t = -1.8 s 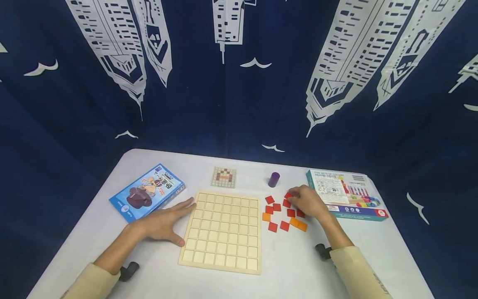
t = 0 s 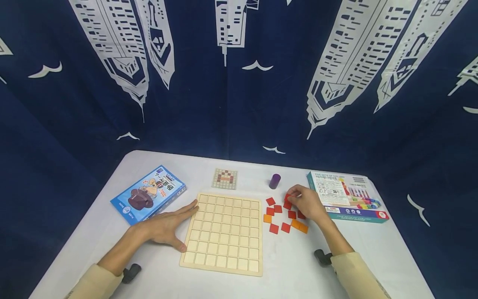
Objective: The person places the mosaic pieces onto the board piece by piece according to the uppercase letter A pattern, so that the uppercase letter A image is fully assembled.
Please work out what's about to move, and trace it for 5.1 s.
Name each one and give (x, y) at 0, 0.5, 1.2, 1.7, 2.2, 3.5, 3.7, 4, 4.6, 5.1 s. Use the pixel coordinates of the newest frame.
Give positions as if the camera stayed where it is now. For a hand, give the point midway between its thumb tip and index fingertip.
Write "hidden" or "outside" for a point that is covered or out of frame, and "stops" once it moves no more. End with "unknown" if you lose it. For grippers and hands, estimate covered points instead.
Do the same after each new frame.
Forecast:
red square mosaic tile: (288, 198) (264, 200) (232, 201) stops
right hand: (293, 197) (269, 199) (238, 200) (235, 199) (234, 200) (244, 200) (258, 200) (280, 200) (290, 205) (289, 205)

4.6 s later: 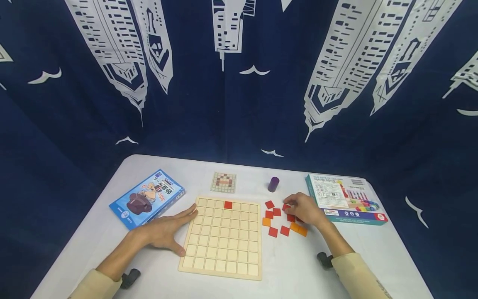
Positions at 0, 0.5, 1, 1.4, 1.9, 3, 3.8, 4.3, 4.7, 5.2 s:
red square mosaic tile: (286, 208) (286, 206) (284, 204) (273, 203) (254, 203) (220, 211) stops
right hand: (289, 208) (288, 208) (285, 205) (276, 205) (258, 204) (225, 209) (222, 211) (223, 211) (223, 212) (238, 216)

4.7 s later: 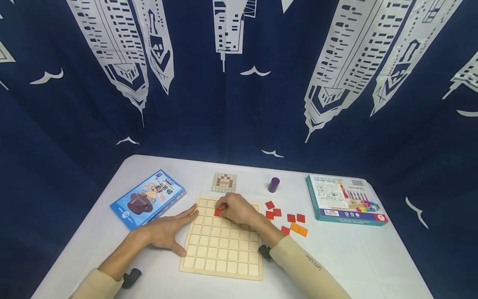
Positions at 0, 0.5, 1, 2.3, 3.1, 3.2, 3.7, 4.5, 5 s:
red square mosaic tile: (277, 212) (277, 212) hidden (277, 212) (272, 207) (270, 206) (243, 212) (236, 214) (236, 215)
right hand: (223, 212) (238, 216) (271, 212) (281, 213) (275, 209) (271, 209) (248, 210) (242, 212) (241, 213)

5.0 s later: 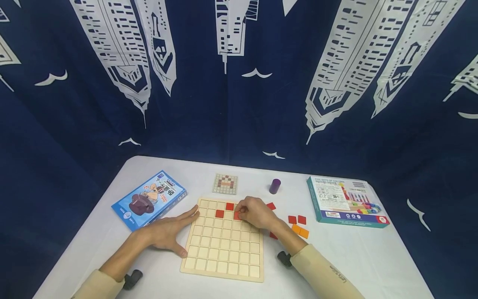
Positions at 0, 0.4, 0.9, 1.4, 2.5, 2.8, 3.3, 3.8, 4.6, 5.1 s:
red square mosaic tile: (271, 206) (271, 206) (271, 206) hidden (272, 207) (273, 207) (271, 206) (260, 206) (229, 212) (213, 220)
right hand: (242, 215) (243, 215) (243, 215) (254, 215) (275, 207) (275, 208) (273, 207) (261, 207) (231, 209) (218, 217)

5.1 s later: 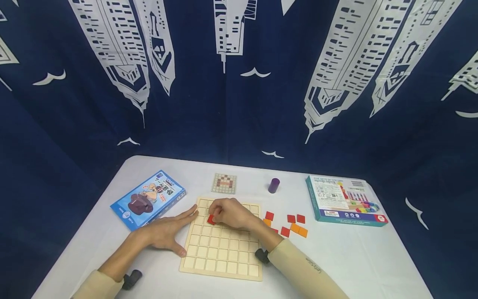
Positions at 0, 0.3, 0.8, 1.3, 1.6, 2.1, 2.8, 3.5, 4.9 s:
red square mosaic tile: (270, 216) (270, 216) (270, 216) (270, 216) (270, 216) (270, 216) (270, 216) (272, 214) (249, 218)
right hand: (217, 217) (214, 219) (213, 220) (213, 221) (216, 219) (246, 214) (274, 216) (276, 215) (254, 216)

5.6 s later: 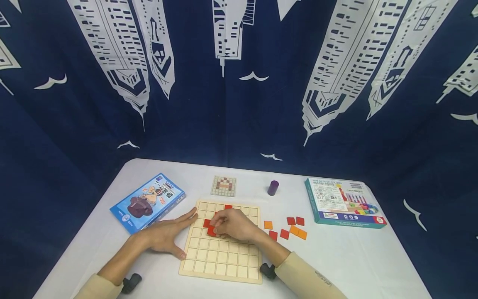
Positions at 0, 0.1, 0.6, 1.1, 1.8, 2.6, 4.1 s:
right hand: (218, 230) (215, 230) (212, 232) (211, 232) (211, 233) (253, 228) (275, 234)

